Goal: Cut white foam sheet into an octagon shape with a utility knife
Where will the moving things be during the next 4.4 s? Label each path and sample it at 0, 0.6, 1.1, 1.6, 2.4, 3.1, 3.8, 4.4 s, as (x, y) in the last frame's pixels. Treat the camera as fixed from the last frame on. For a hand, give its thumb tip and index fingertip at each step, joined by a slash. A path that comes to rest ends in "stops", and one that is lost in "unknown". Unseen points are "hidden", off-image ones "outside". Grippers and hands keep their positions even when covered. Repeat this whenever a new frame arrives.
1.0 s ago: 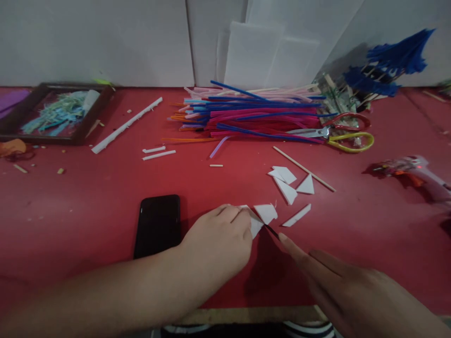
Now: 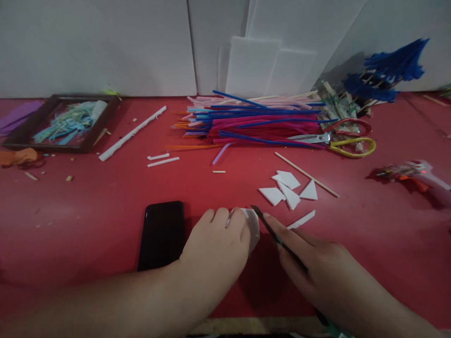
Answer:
white foam octagon: (247, 229) (248, 228) (248, 227) (248, 229) (239, 241) stops
green and black utility knife: (292, 255) (274, 240) (272, 237) (282, 244) (377, 267) (374, 256) stops
white foam trapezoid offcut: (272, 195) (272, 195) (272, 195) (272, 195) (272, 195) (271, 192) (272, 204) (265, 206)
bunch of white foam scraps: (293, 189) (293, 189) (293, 189) (293, 189) (293, 189) (286, 185) (285, 206) (282, 202)
left hand: (236, 239)/(244, 220) (240, 235)/(246, 220) (236, 236)/(252, 223) (242, 236)/(251, 219) (259, 234)/(258, 205) (254, 200)/(255, 199) (204, 148)/(198, 150) (190, 152)/(189, 145)
right hand: (286, 241)/(262, 216) (284, 244)/(258, 218) (284, 244)/(256, 215) (292, 252)/(262, 223) (359, 236)/(352, 210) (267, 228)/(260, 184) (268, 208)/(261, 199) (272, 198)/(257, 198)

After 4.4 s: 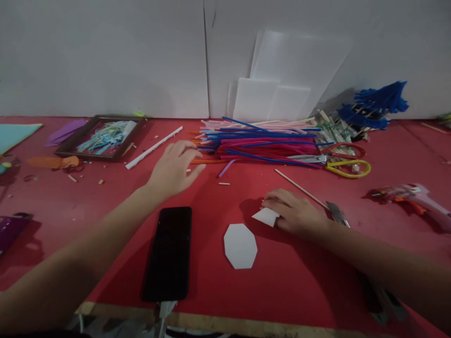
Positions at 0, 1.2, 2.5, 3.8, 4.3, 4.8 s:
white foam octagon: (240, 246) (240, 246) (240, 246) (240, 246) (242, 244) (235, 205)
green and black utility knife: (366, 270) (366, 270) (366, 270) (366, 270) (366, 266) (370, 242)
white foam trapezoid offcut: (266, 217) (296, 190) hidden hidden hidden hidden
bunch of white foam scraps: (280, 214) (302, 179) (169, 156) (148, 157) stops
left hand: (202, 165)/(201, 159) (292, 226)/(287, 213) (170, 161)/(168, 149) (185, 164)/(190, 160) (244, 279)/(246, 231) (243, 227)/(234, 184)
right hand: (272, 210)/(259, 209) (290, 154)/(287, 159) (161, 111)/(156, 120) (229, 169)/(221, 170) (330, 249)/(358, 252) (332, 223)/(337, 210)

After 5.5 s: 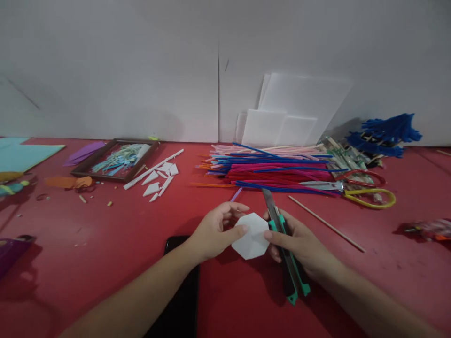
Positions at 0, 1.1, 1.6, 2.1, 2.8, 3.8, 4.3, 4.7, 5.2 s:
white foam octagon: (250, 236) (262, 262) (265, 262) (265, 263) (266, 264) (261, 262) (264, 270) stops
green and black utility knife: (286, 250) (309, 275) (307, 291) (308, 295) (299, 291) (313, 298) (351, 331) (364, 297) (372, 290)
short white foam sliver: hidden hidden hidden hidden hidden hidden (305, 268) (312, 253) (319, 235)
left hand: (250, 226)/(247, 212) (266, 281)/(271, 264) (266, 278)/(274, 260) (270, 283)/(276, 265) (273, 284)/(276, 266) (266, 281)/(274, 264) (254, 283)/(263, 259) (244, 281)/(259, 233) (255, 272)/(254, 250)
right hand: (259, 231)/(264, 220) (308, 271)/(285, 247) (310, 296)/(278, 257) (311, 295)/(276, 262) (313, 304)/(275, 265) (335, 330)/(283, 276) (356, 333)/(320, 284) (352, 288)/(329, 250) (342, 270)/(322, 252)

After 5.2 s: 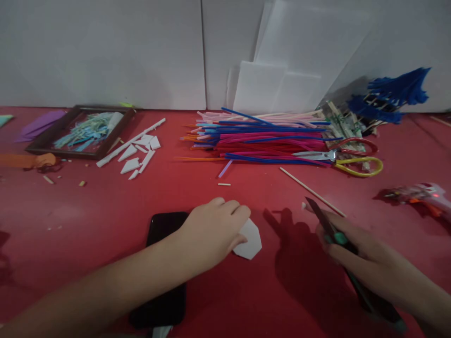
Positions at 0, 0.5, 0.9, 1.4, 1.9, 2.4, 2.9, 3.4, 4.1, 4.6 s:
white foam octagon: (246, 239) (243, 240) (246, 236) (257, 240) (257, 235) (259, 237) (260, 237) (260, 237) (256, 241) (253, 240)
green and black utility knife: (347, 252) (332, 255) (323, 253) (301, 262) (295, 263) (294, 266) (296, 268) (295, 270) (300, 284) (300, 265)
left hand: (240, 242)/(240, 222) (231, 267)/(258, 213) (235, 255)/(250, 234) (249, 277)/(253, 232) (255, 253)/(264, 236) (256, 253)/(263, 237) (254, 254)/(262, 238) (253, 254)/(262, 238) (255, 262)/(261, 238) (247, 260)/(271, 220)
right hand: (320, 235)/(303, 220) (306, 242)/(290, 211) (310, 241)/(303, 215) (294, 257)/(280, 230) (294, 257)/(276, 235) (293, 260)/(269, 237) (293, 261)/(269, 237) (295, 265)/(269, 236) (302, 283)/(271, 245) unknown

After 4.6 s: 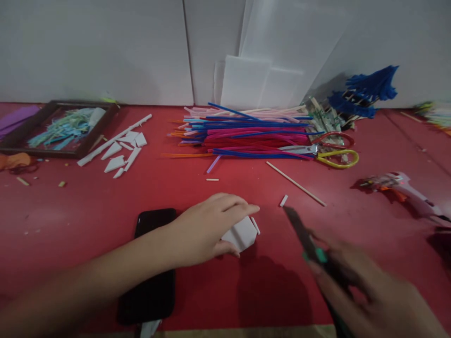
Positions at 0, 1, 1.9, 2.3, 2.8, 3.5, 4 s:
white foam octagon: (240, 233) (244, 195) (241, 202) (237, 226) (239, 223) (245, 230) (244, 229)
green and black utility knife: (283, 253) (282, 213) (285, 231) (291, 223) (279, 244) (275, 260) (271, 266)
left hand: (235, 252)/(257, 213) (250, 216)/(243, 168) (232, 195)/(239, 186) (224, 222)/(235, 210) (229, 246)/(241, 224) (240, 243)/(248, 231) (241, 247)/(248, 232)

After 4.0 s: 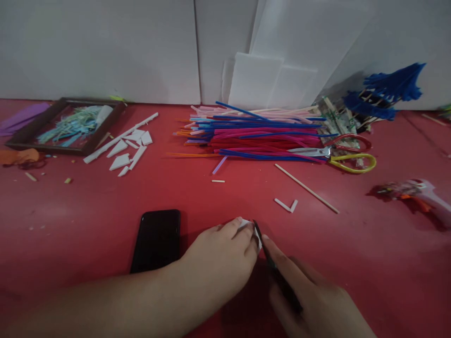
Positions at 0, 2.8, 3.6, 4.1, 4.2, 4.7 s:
white foam octagon: (249, 234) (245, 243) (238, 225) (237, 227) (239, 229) (244, 231)
green and black utility knife: (279, 276) (306, 301) (301, 292) (315, 276) (308, 278) (282, 268)
thin white foam sliver: hidden (264, 238) (265, 233) (287, 219) (289, 224) (288, 223)
left hand: (246, 253)/(254, 237) (234, 235)/(249, 220) (219, 241)/(223, 213) (225, 238)/(240, 214) (226, 245)/(238, 214) (240, 247)/(252, 233)
right hand: (282, 276)/(258, 235) (305, 302)/(280, 256) (303, 297)/(278, 252) (311, 271)/(295, 232) (303, 272)/(287, 234) (282, 264)/(257, 230)

